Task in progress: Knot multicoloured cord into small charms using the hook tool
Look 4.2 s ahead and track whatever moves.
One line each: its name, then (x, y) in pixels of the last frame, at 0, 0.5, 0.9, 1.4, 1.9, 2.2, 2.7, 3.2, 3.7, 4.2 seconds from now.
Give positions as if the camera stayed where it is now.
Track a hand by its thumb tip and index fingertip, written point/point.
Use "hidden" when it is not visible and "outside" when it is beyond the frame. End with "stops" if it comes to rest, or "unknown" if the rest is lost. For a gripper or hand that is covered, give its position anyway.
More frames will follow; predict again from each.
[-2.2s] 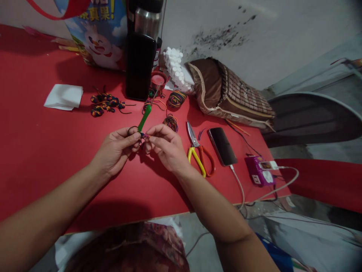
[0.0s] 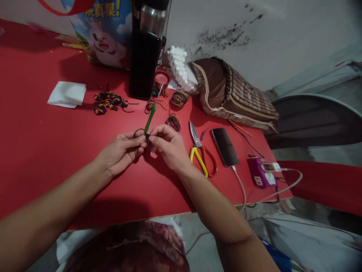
green-handled hook tool: (150, 119) (152, 118) (154, 120) (158, 124) (169, 137) (170, 136) (169, 137) (167, 137) stops
small knotted cord charm: (145, 138) (144, 138) (145, 138) (145, 138) (146, 138) (145, 135) (142, 134) (141, 134) (142, 129) (140, 129)
left hand: (144, 140)/(144, 135) (145, 141)/(143, 137) (147, 140)/(145, 136) (150, 139)/(146, 137) (150, 136)/(146, 137) (148, 135)/(147, 129) (149, 136)/(146, 127) (148, 137)/(147, 127) (150, 137)/(147, 116) (149, 136)/(144, 115)
right hand: (147, 136)/(153, 136) (146, 136)/(152, 137) (145, 134)/(152, 138) (145, 134)/(153, 137) (151, 135)/(151, 134) (154, 132)/(153, 130) (153, 133)/(152, 130) (150, 135)/(148, 132) (152, 130)/(150, 127) (152, 129)/(150, 128)

